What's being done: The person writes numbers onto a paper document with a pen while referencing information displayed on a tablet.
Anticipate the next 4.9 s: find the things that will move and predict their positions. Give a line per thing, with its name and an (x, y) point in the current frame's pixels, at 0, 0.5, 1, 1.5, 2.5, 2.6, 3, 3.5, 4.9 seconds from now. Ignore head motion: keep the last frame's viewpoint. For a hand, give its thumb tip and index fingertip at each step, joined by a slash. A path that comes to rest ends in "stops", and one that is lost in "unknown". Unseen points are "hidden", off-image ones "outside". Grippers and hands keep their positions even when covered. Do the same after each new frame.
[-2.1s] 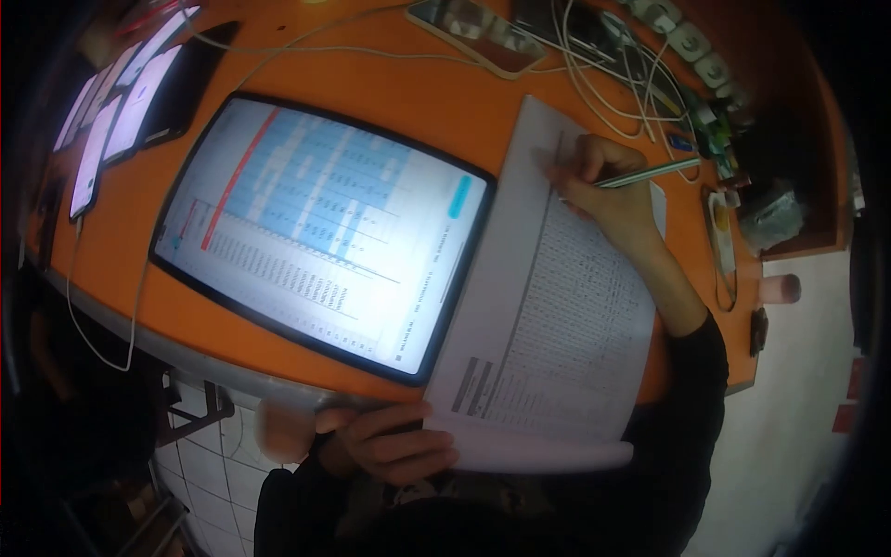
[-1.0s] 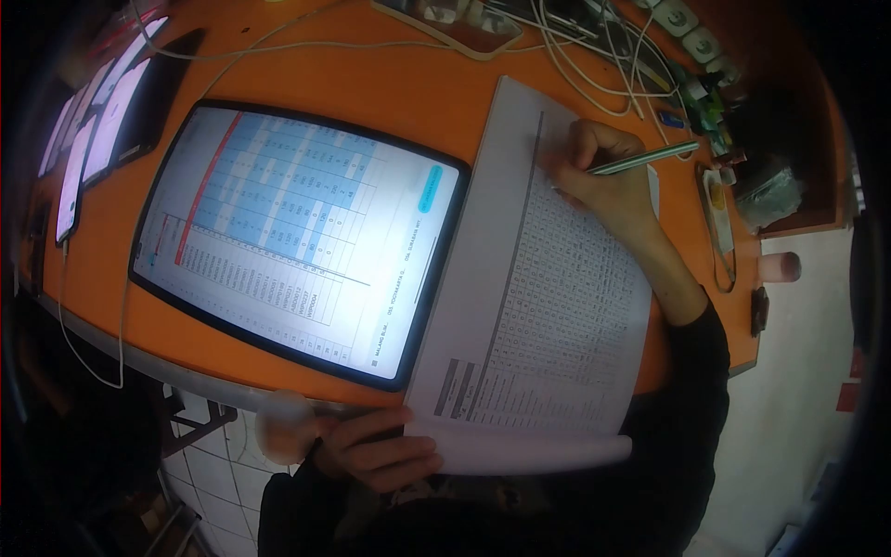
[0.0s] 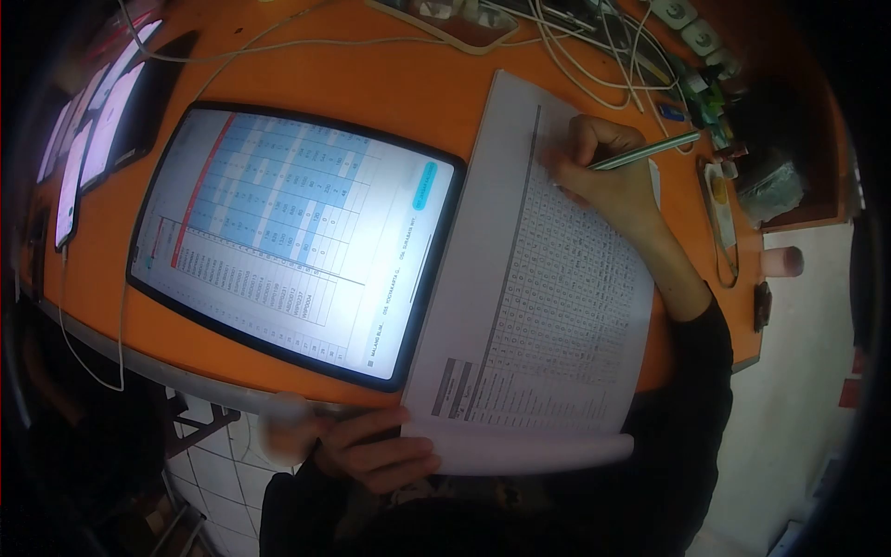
green and white striped pen: (635, 155) (638, 154) (638, 158) (643, 163) (648, 160) (651, 150) (611, 131) (620, 131) (627, 140)
right hand: (548, 158)/(592, 172) (553, 159)/(596, 173) (555, 162)/(597, 176) (559, 165)/(603, 181) (574, 159)/(609, 168) (570, 143)/(607, 153) (520, 125)/(565, 134) (530, 138)/(579, 151) (539, 145)/(587, 159)

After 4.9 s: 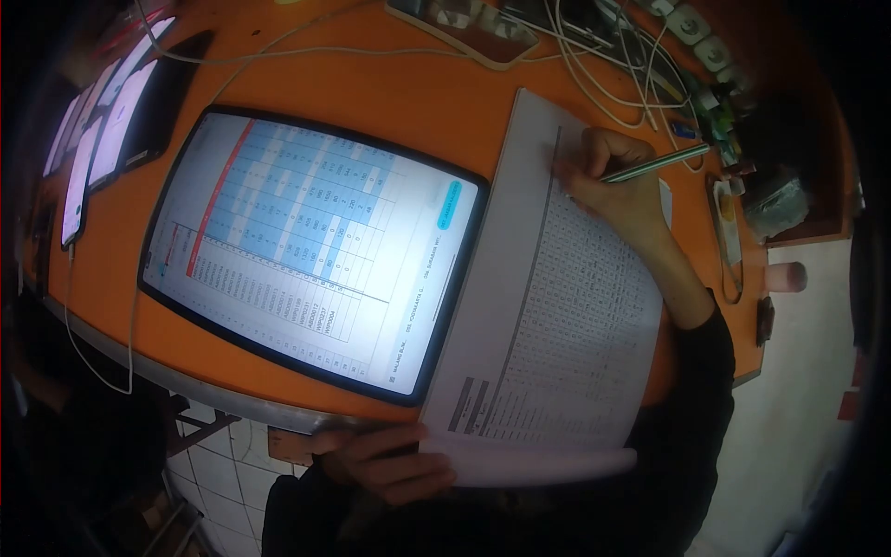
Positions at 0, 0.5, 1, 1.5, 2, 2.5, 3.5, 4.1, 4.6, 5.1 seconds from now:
green and white striped pen: (646, 166) (644, 167) (653, 174) (651, 177) (657, 178) (658, 182) (665, 183) (667, 184) (664, 187) (672, 189)
right hand: (560, 167)/(606, 183) (562, 167)/(603, 182) (571, 173)/(612, 187) (570, 174)/(609, 191) (577, 174)/(617, 190) (580, 177)/(619, 192) (585, 181)/(626, 199) (589, 182)/(628, 197) (587, 188)/(627, 198) (591, 190)/(632, 204)

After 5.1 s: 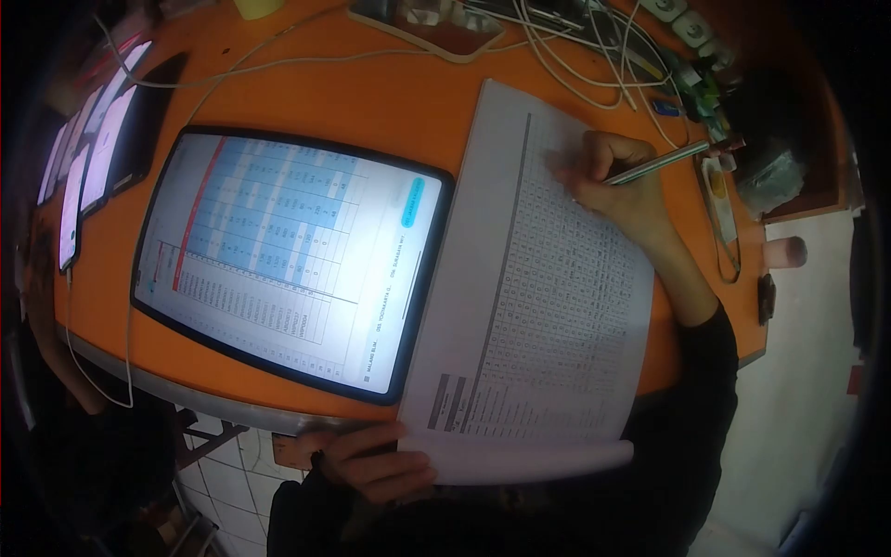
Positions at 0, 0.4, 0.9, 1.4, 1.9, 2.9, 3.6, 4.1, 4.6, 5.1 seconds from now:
green and white striped pen: (649, 166) (648, 168) (647, 171) (652, 171) (651, 168) (651, 172) (655, 173) (659, 181) stops
right hand: (563, 175)/(608, 185) (564, 177)/(610, 190) (566, 176)/(610, 186) (567, 173)/(607, 184) (574, 158)/(609, 169) (570, 180)/(614, 190) (577, 175)/(618, 186) (582, 176)/(622, 188) (578, 182)/(621, 193) (576, 181)/(619, 195)

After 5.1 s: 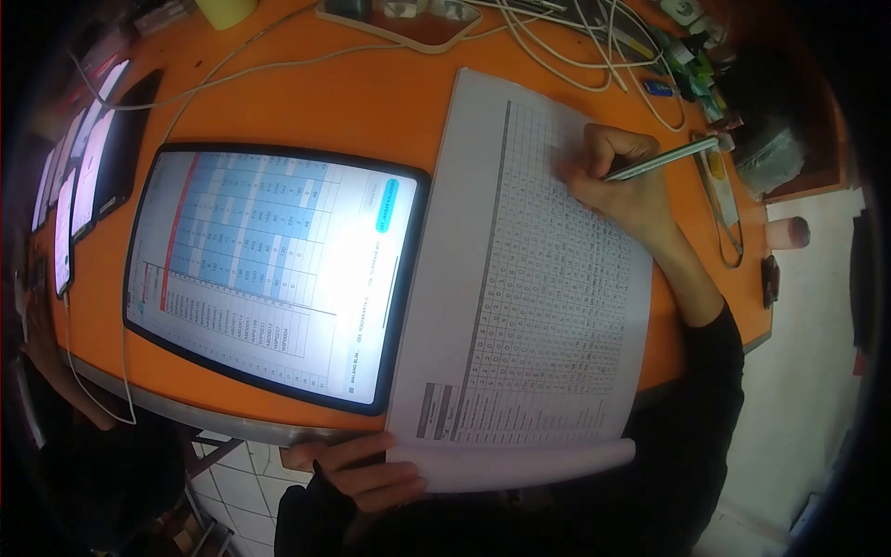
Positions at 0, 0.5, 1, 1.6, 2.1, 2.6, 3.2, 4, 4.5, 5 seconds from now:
green and white striped pen: (653, 163) (653, 161) (660, 172) (659, 166) (658, 168) (666, 167) (660, 168) (668, 174) stops
right hand: (563, 170)/(610, 183) (571, 168)/(613, 179) (578, 171)/(621, 181) (573, 175)/(618, 182) (575, 175)/(616, 186) (585, 172)/(628, 183) (584, 173)/(624, 181) (585, 180)/(628, 189) stops

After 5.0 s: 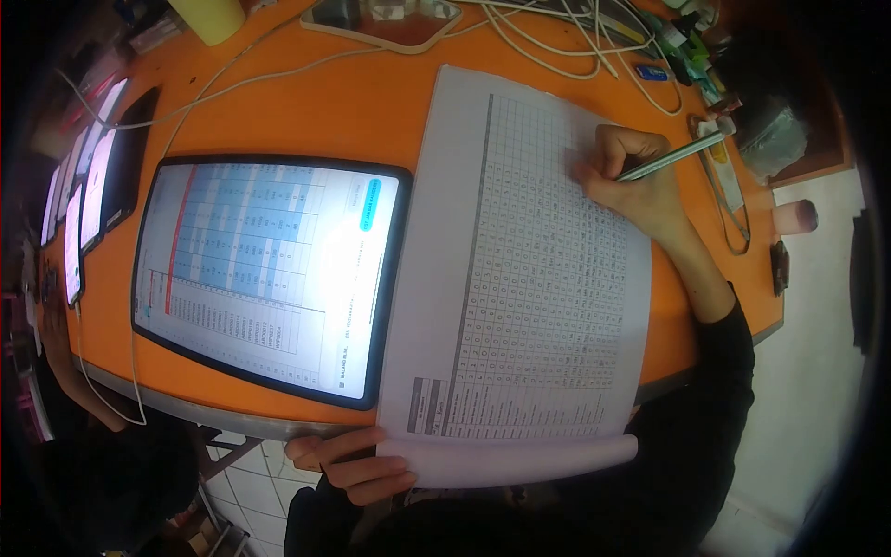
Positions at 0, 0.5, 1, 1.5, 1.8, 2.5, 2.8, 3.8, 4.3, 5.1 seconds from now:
left hand: (438, 495)/(401, 478) (436, 499)/(396, 480) (434, 473)/(402, 482) (436, 498)/(398, 479) (443, 481)/(401, 475) (443, 486)/(400, 479) (438, 481)/(402, 482) (430, 503)/(397, 480) (435, 488)/(400, 477) (449, 476)/(403, 475)
right hand: (579, 171)/(623, 178) (584, 171)/(625, 177) (587, 165)/(626, 174) (591, 173)/(636, 181) (587, 174)/(633, 183) (589, 172)/(633, 180) (589, 168)/(632, 177) (599, 179)/(642, 187) stops

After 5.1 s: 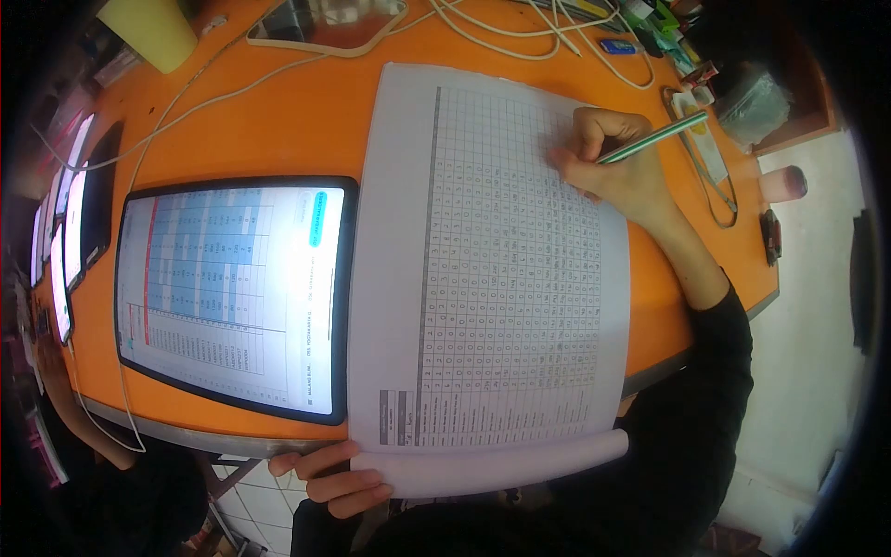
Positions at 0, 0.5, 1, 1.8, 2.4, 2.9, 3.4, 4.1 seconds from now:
green and white striped pen: (642, 143) (643, 142) (648, 169) (651, 148) (647, 149) (650, 146) (650, 147) (658, 153)
left hand: (426, 486)/(379, 488) (417, 496)/(374, 489) (415, 492)/(380, 487) (407, 509)/(370, 490) (419, 492)/(373, 489) (419, 488)/(380, 488) (417, 508)/(371, 488) (415, 503)/(377, 489)

